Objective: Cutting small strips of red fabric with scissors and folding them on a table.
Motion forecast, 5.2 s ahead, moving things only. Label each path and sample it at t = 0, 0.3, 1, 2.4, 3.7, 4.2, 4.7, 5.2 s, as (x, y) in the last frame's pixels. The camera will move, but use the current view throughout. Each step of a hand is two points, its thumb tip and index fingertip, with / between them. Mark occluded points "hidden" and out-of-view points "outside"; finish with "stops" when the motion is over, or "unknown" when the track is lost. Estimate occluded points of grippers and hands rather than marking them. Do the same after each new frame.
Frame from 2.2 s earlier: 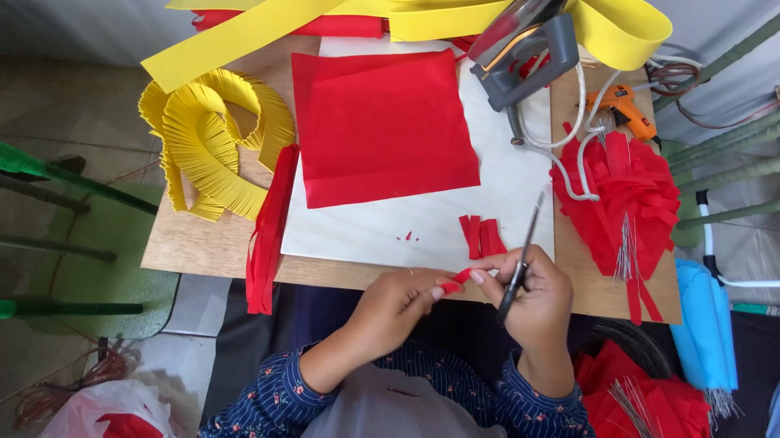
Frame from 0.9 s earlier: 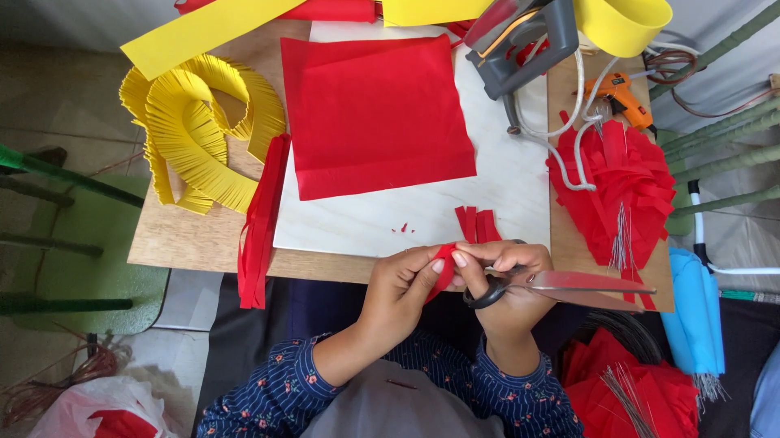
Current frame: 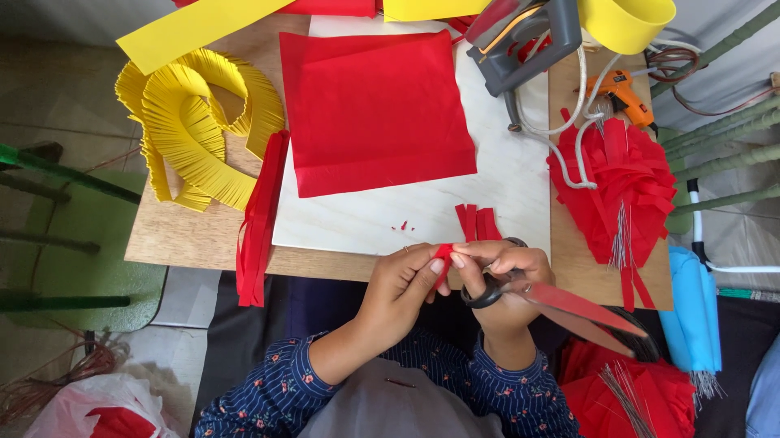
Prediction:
black-handled scissors: (530, 292) (520, 288) (518, 280) (505, 279) (513, 255) (545, 278) (591, 293) (555, 282)
narrow red fabric strips: (444, 258) (440, 253) (442, 251) (445, 309) (425, 247) (439, 270) (445, 264) (435, 270)
left hand: (440, 258)/(461, 258) (430, 251)/(454, 270) (433, 254)/(452, 266) (446, 313)/(459, 335) (438, 243)/(438, 244) (434, 258)/(423, 257) (384, 217)/(390, 234) (445, 262)/(427, 279)
right hand: (447, 247)/(492, 270) (444, 250)/(488, 269) (443, 251)/(485, 262) (458, 302)/(485, 294) (454, 265)/(485, 267) (484, 288)/(515, 285) (529, 314)/(553, 308) (493, 287)/(522, 284)

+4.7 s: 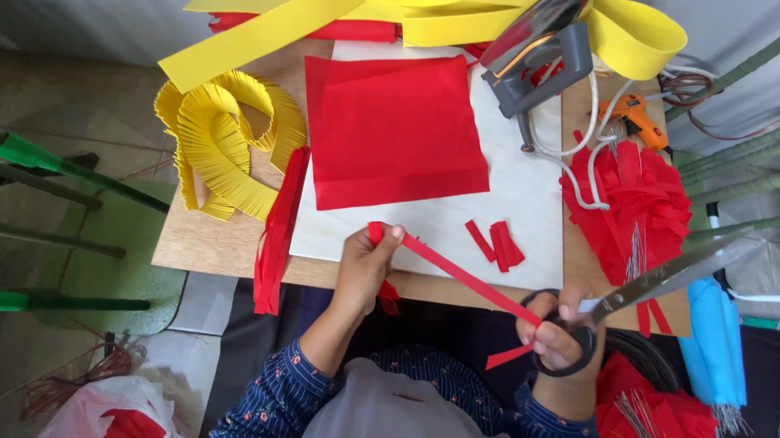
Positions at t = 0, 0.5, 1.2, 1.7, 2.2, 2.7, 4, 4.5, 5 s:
black-handled scissors: (603, 308) (567, 296) (514, 276) (533, 301) (517, 265) (508, 268) (522, 268) (505, 280) (442, 297)
narrow red fabric strips: (457, 274) (448, 280) (448, 287) (430, 293) (440, 270) (440, 254) (449, 268) (420, 251) (423, 262)
left hand: (399, 227)/(404, 244) (458, 272)/(439, 288) (473, 289)/(462, 300) (433, 251)/(451, 266) (440, 265)/(465, 270) (441, 259)/(457, 280) (444, 270)/(449, 292) (416, 254)/(424, 280) (420, 268)/(428, 288)
right hand: (540, 327)/(565, 322) (505, 299)/(534, 298) (469, 298)/(495, 294) (461, 336)/(494, 323) (442, 260)/(481, 266) (441, 254)/(479, 267) (446, 263)/(488, 271) (469, 319)/(472, 291) (415, 347)/(432, 321)

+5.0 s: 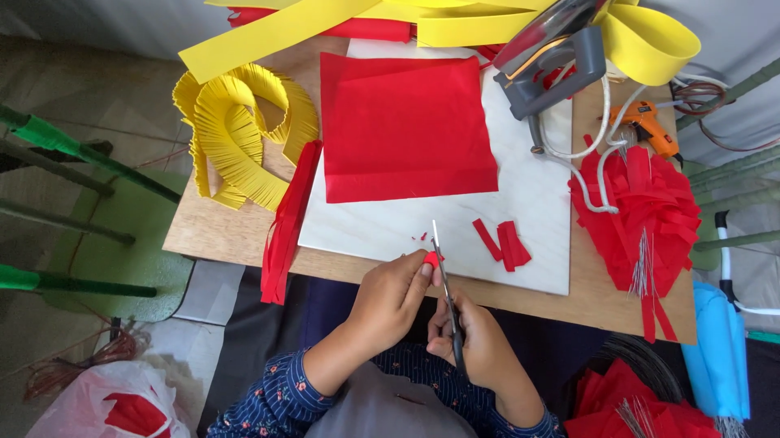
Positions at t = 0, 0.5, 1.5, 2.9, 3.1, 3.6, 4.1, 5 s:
black-handled scissors: (448, 296) (456, 298) (457, 304) (453, 318) (452, 316) (452, 314) (452, 315) (455, 327)
narrow red fabric strips: (431, 259) (445, 266) (443, 272) (436, 287) (435, 285) (436, 283) (439, 283) (421, 287)
left hand: (428, 265)/(435, 285) (440, 272)/(445, 296) (436, 276)/(425, 300) (431, 284)/(415, 309) (434, 282)/(417, 308) (432, 283)/(419, 308) (435, 282)/(420, 308) (415, 286)/(400, 311)
right hand: (420, 344)/(437, 319) (433, 340)/(434, 326) (441, 345)/(453, 344) (459, 375)/(450, 358) (454, 372)/(452, 357) (442, 358)/(451, 351) (437, 352)/(447, 351) (450, 372)/(460, 365)

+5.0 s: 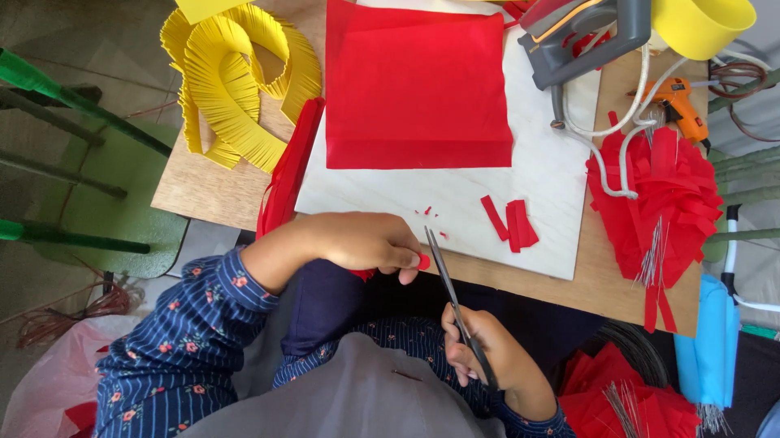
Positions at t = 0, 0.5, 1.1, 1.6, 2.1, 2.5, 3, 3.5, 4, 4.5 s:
black-handled scissors: (455, 304) (508, 276) (537, 254) (359, 65) (272, 46) (299, 31) (536, 167) (550, 208) (578, 219) (504, 223)
narrow red fabric strips: (423, 262) (436, 290) (439, 280) (295, 230) (263, 189) (272, 180) hidden hidden hidden hidden
narrow red fabric strips: hidden hidden hidden hidden hidden hidden hidden (523, 215) (511, 238) (463, 221)
left hand: (416, 260)/(399, 284) (423, 293)/(415, 313) (398, 302)/(399, 322) (263, 301)/(276, 320) (237, 273)/(256, 287) (235, 299)/(258, 327) (331, 323)/(338, 346) (447, 291)/(447, 310) (450, 253)/(453, 247) (468, 233)/(458, 227)
right hand: (447, 350)/(456, 342) (450, 299)/(479, 291) (480, 264)/(508, 265) (360, 117)/(374, 99) (284, 94)/(291, 72) (315, 60)/(317, 51) (502, 192)/(535, 185) (520, 228)/(543, 227) (514, 232)/(552, 228) (454, 245)/(494, 237)

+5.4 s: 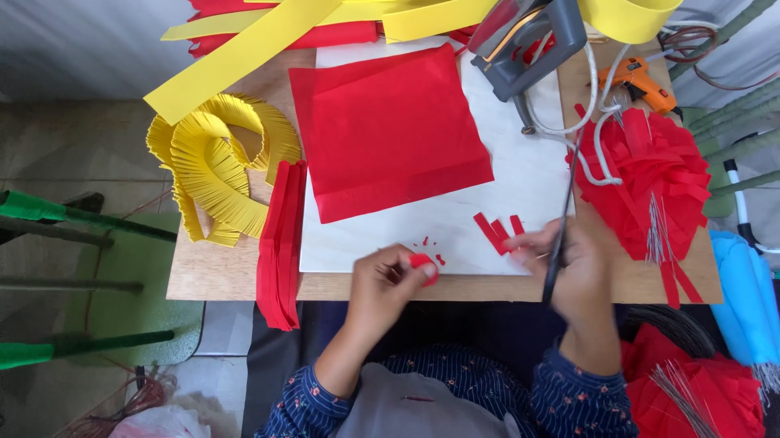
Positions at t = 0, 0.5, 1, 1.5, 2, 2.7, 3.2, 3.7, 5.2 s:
black-handled scissors: (559, 240) (523, 264) (661, 373) (492, 254) (493, 219) (564, 242) (498, 259) (532, 261) (464, 319)
narrow red fabric strips: (423, 265) (448, 284) (494, 377) (438, 314) (400, 361) (446, 246) (456, 299) (469, 289) (416, 270)
left hand: (436, 267)/(423, 271) (444, 276)/(439, 282) (448, 312)/(441, 339) (416, 277)/(444, 280) (423, 310)/(439, 339) (421, 244)/(440, 233) (450, 271)/(447, 244) (427, 258)/(427, 249) (418, 263)/(420, 249)
right hand: (508, 257)/(536, 244) (458, 294)/(495, 281) (613, 394)/(623, 388) (459, 278)/(479, 265) (505, 241)/(507, 225) (503, 249)/(545, 245) (447, 293)/(489, 272) (465, 273)/(506, 270) (456, 352)/(471, 335)

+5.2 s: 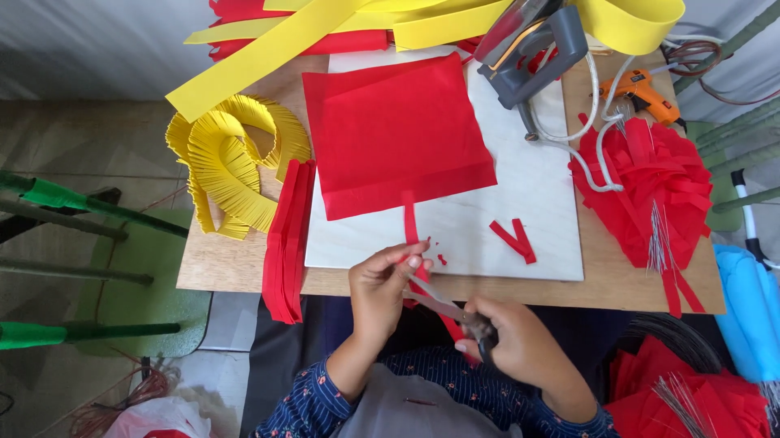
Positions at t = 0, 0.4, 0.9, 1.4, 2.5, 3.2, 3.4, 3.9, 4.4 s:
black-handled scissors: (463, 318) (535, 242) (540, 259) (495, 271) (481, 260) (489, 247) (492, 246) (495, 247) (502, 243)
narrow red fabric strips: (417, 265) (455, 271) (441, 322) (436, 279) (428, 310) (448, 277) (437, 268) (445, 272) (445, 272)
left hand: (419, 259)/(421, 245) (449, 298)/(460, 291) (415, 256)/(431, 250) (426, 264)/(448, 286) (446, 305)/(454, 322) (444, 285)/(455, 289) (431, 273)/(445, 294) (440, 280)/(450, 295) (435, 275)/(442, 296)
right hand: (454, 350)/(470, 334) (475, 260)/(513, 250) (465, 284)/(508, 272) (434, 277)/(472, 273) (442, 296)/(472, 275) (450, 271)/(473, 257) (444, 280)/(476, 260) (438, 276)/(473, 261) (450, 271)/(483, 258)

